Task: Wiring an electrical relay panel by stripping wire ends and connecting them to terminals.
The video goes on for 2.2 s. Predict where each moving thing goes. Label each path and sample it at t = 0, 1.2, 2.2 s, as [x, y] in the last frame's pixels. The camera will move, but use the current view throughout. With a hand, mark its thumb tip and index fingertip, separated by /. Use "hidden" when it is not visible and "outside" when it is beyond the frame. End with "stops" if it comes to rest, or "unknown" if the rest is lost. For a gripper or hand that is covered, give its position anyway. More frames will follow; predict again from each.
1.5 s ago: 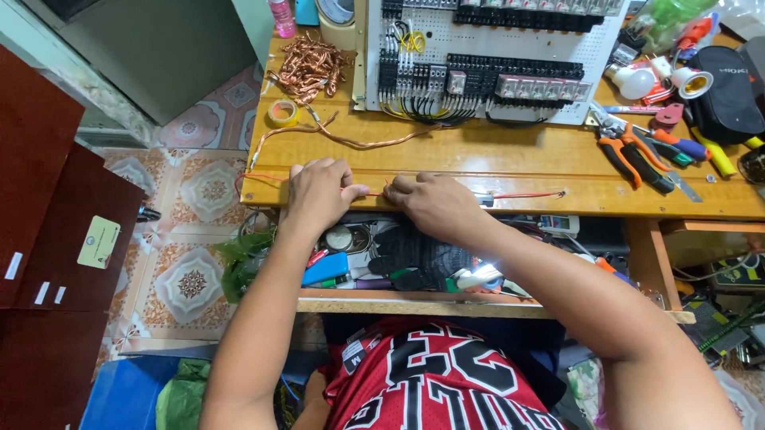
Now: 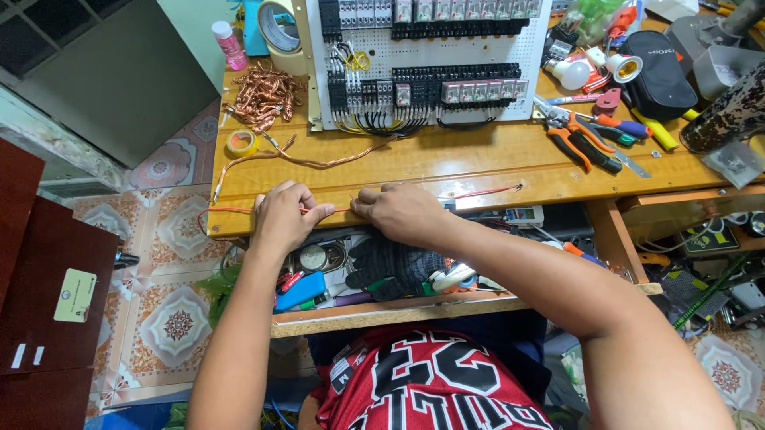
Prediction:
thin red-orange wire: [342, 210] [354, 210] [358, 207]
left hand: [331, 209]/[310, 211] [332, 209]/[316, 210] [348, 208]/[336, 207]
right hand: [374, 213]/[362, 212] [392, 215]/[381, 214] [381, 213]/[375, 212]

